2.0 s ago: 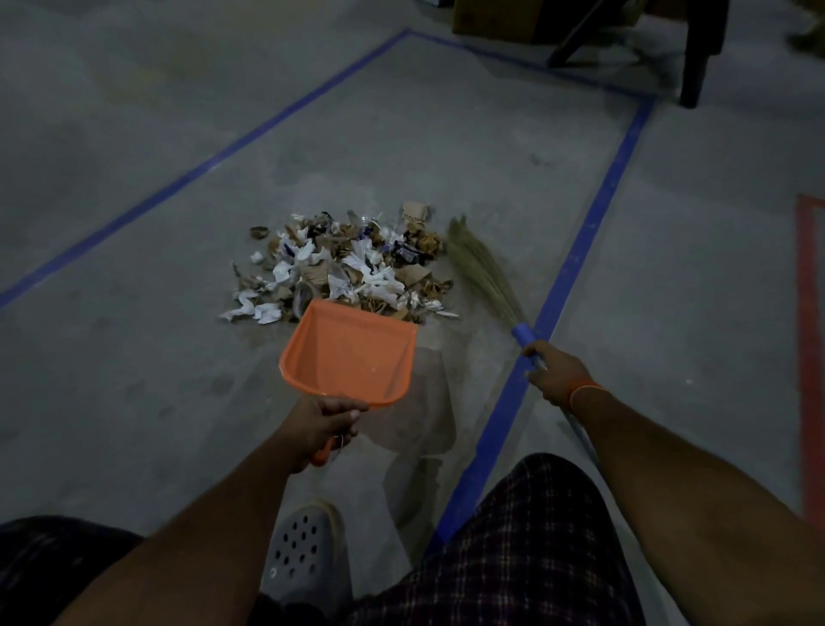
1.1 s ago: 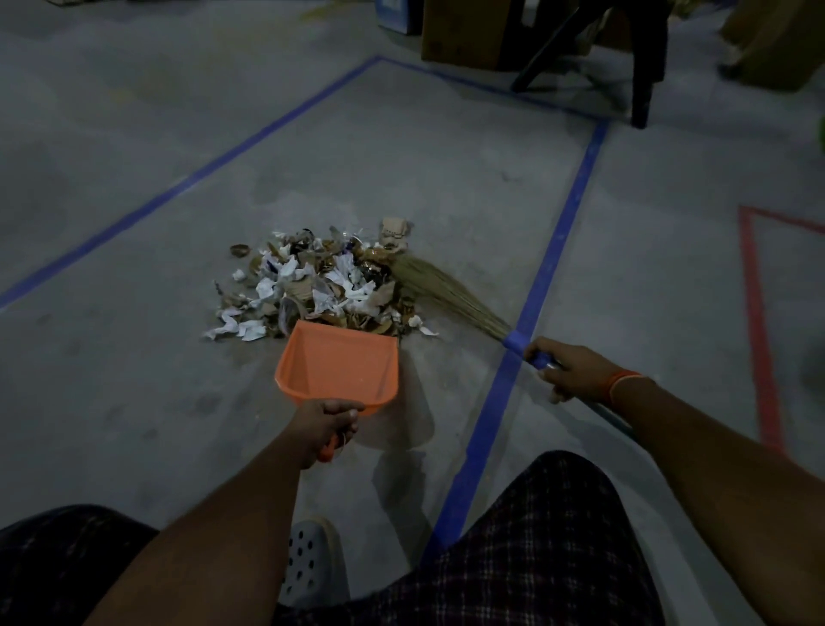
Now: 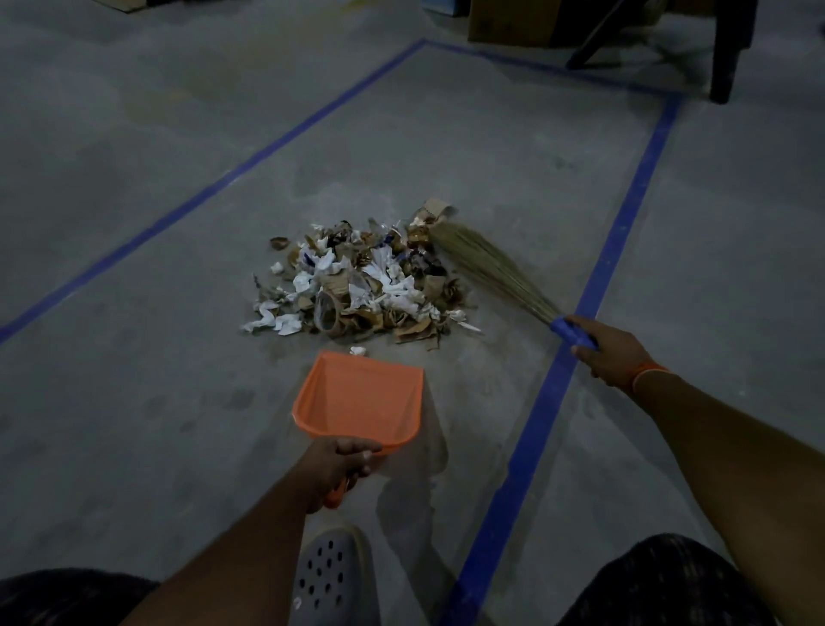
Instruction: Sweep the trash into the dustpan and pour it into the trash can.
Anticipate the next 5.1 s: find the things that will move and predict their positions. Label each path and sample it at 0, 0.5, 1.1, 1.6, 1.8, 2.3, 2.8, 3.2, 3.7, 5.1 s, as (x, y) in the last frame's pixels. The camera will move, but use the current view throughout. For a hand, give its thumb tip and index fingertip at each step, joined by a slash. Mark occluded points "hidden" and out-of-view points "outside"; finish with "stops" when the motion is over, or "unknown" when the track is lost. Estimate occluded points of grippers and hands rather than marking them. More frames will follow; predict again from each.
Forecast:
orange plastic dustpan: (360, 403) (367, 378) (368, 370) (369, 377) (367, 380) (363, 380) (364, 381) (363, 382) (345, 390) (303, 388)
grass broom with blue handle: (541, 310) (513, 327) (524, 375) (518, 394) (525, 402) (532, 396) (526, 385) (523, 369) (519, 338) (432, 343)
pile of paper and cardboard scraps: (365, 280) (367, 279) (350, 281) (345, 281) (345, 282) (345, 282) (342, 279) (338, 281) (328, 281) (330, 274)
left hand: (366, 456)/(376, 451) (370, 431)/(380, 428) (371, 421)/(381, 416) (380, 426)/(388, 420) (377, 428)/(388, 422) (374, 430)/(384, 422) (372, 434)/(382, 428) (370, 434)/(381, 427) (356, 446)/(366, 438) (304, 439)/(314, 430)
right hand: (575, 347)/(570, 317) (549, 359)/(537, 333) (576, 410)/(553, 381) (576, 429)/(548, 399) (587, 438)/(562, 408) (587, 433)/(573, 404) (579, 444)/(544, 402) (553, 421)/(537, 403) (557, 376)/(533, 363) (474, 353)/(440, 334)

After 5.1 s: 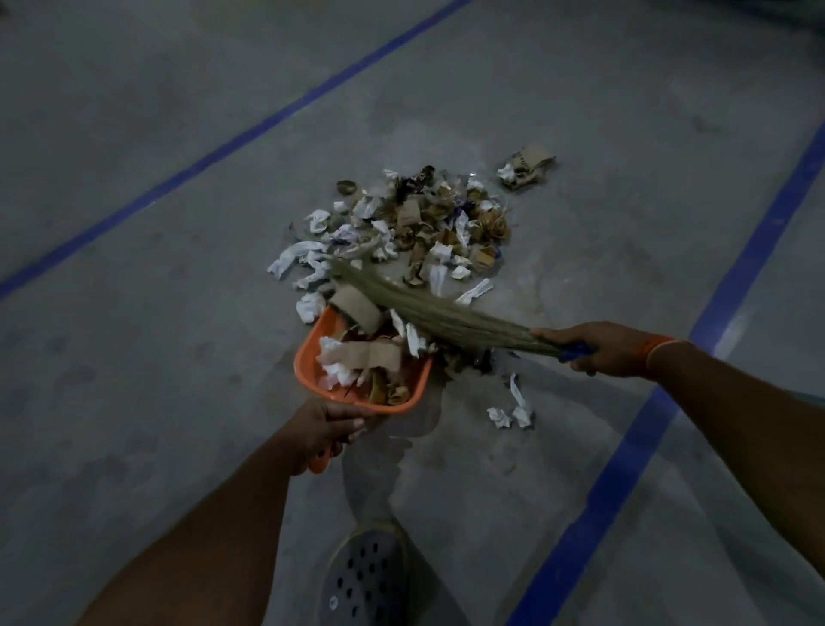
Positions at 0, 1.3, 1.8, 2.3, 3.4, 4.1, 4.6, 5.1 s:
orange plastic dustpan: (362, 367) (484, 171) hidden hidden outside hidden hidden hidden
grass broom with blue handle: (522, 339) outside hidden hidden hidden hidden hidden hidden
pile of paper and cardboard scraps: (406, 235) (380, 257) stops
left hand: (358, 426)/(370, 417) (483, 280)/(504, 272) unknown
right hand: (576, 361)/(535, 330) outside unknown

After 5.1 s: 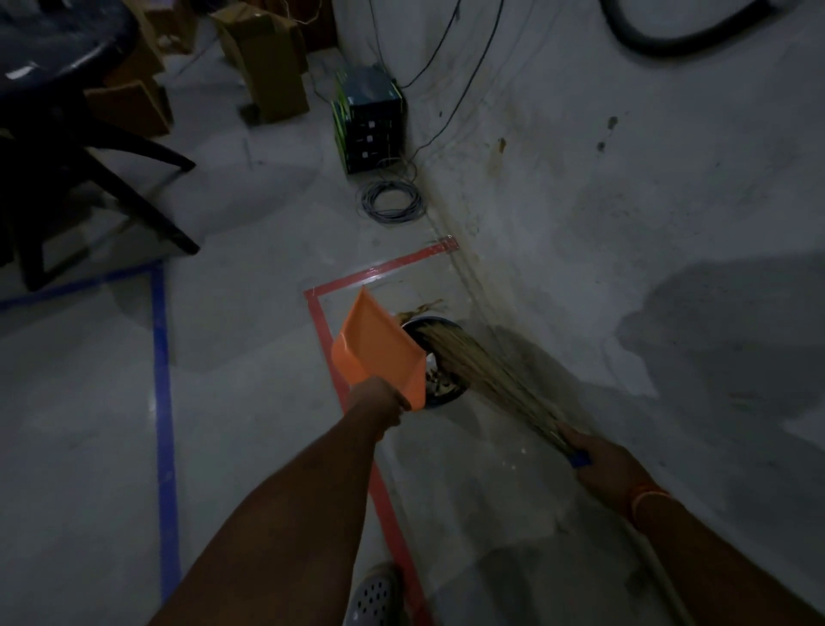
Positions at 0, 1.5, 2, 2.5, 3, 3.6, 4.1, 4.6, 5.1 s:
orange plastic dustpan: (378, 351) outside outside outside outside outside outside outside outside
grass broom with blue handle: (535, 416) outside outside outside outside outside outside outside outside
left hand: (394, 409)/(393, 406) outside outside outside outside outside outside outside outside
right hand: (577, 465)/(563, 422) outside outside outside outside outside outside outside outside

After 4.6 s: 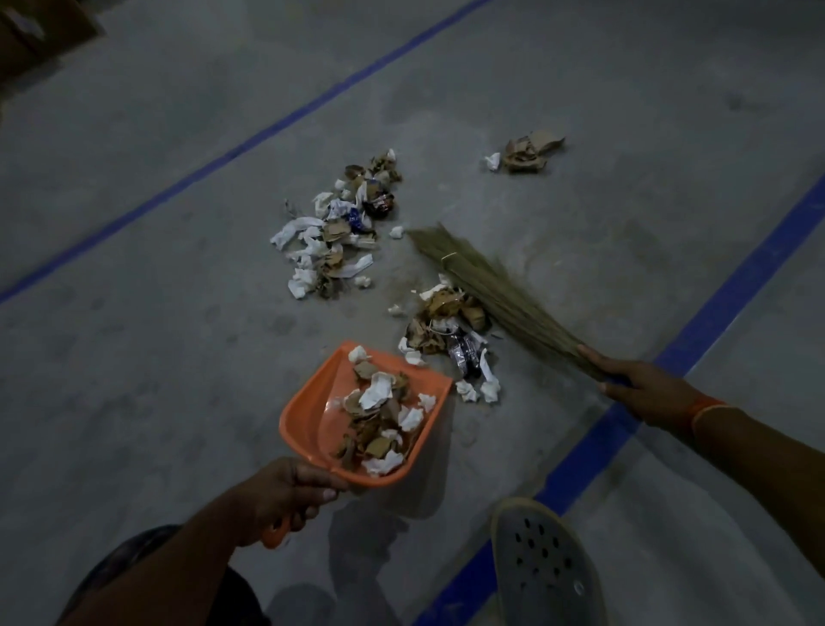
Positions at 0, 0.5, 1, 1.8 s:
orange plastic dustpan: (365, 418) (378, 377) (437, 263) hidden
grass broom with blue handle: (565, 346) (525, 374) (619, 304) hidden
left hand: (340, 502)/(344, 495) (371, 436)/(376, 431) (421, 333)/(438, 327) unknown
right hand: (604, 383)/(582, 342) (569, 410)/(542, 367) (666, 359)/(646, 300) unknown

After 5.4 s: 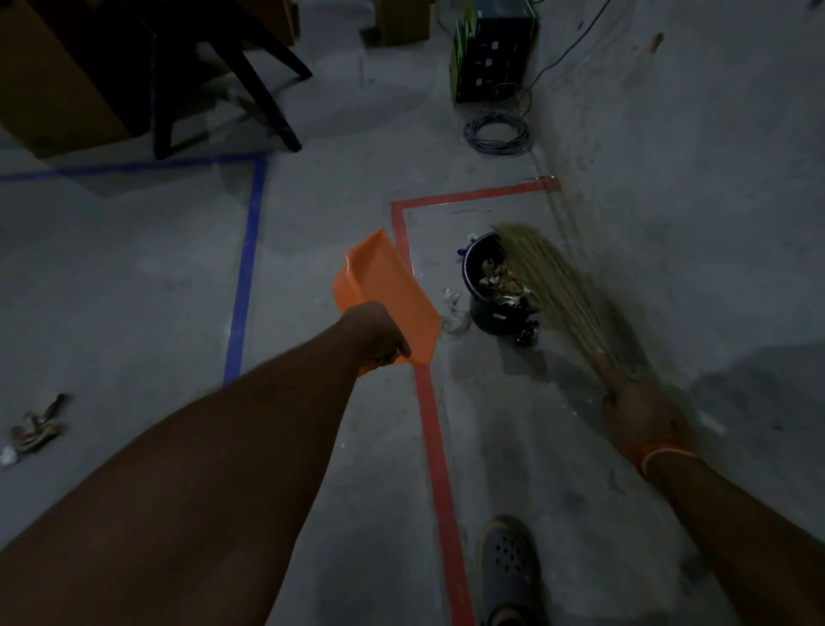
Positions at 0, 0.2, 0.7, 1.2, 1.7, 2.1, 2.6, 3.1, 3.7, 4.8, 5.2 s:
orange plastic dustpan: hidden (391, 297) (191, 395) outside outside outside outside outside outside outside outside
grass broom with blue handle: (589, 338) (574, 351) (360, 404) (179, 527) (50, 598) (51, 466) (67, 509) outside outside outside (67, 605)
right hand: (608, 394)/(599, 345) (582, 391)/(587, 353) (379, 435)/(365, 394) (188, 548)/(187, 508) (62, 610)/(53, 581) (59, 477)/(57, 456) (85, 515)/(69, 502) (28, 582)/outside outside (152, 596)/(116, 620) (113, 577)/(71, 593)

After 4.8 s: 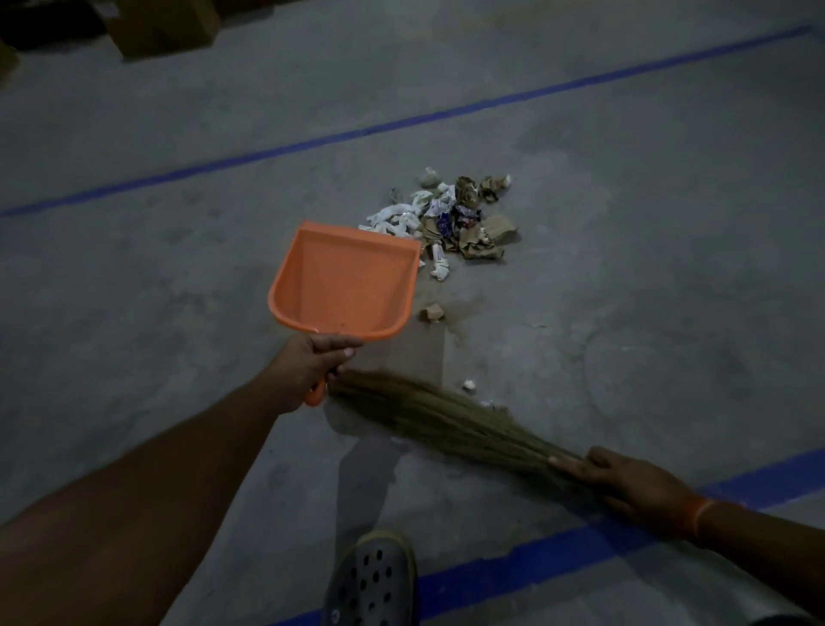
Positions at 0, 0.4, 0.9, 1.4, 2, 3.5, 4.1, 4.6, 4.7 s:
grass broom with blue handle: (531, 454) (549, 378) (562, 426) (546, 362) (538, 387) (573, 374) (589, 408) (576, 310) (579, 295)
left hand: (351, 355)/(363, 345) (356, 357)/(367, 348) (347, 366)/(358, 357) (336, 357)/(345, 346) (346, 349)/(356, 340) (354, 336)/(364, 326) (363, 340)/(373, 331) (352, 341)/(362, 333) (341, 339)/(351, 331)
right hand: (588, 488)/(554, 452) (591, 417)/(571, 379) (619, 463)/(585, 422) (590, 402)/(567, 365) (585, 420)/(558, 386) (616, 417)/(593, 375) (633, 445)/(607, 407) (608, 354)/(586, 317) (607, 340)/(586, 302)

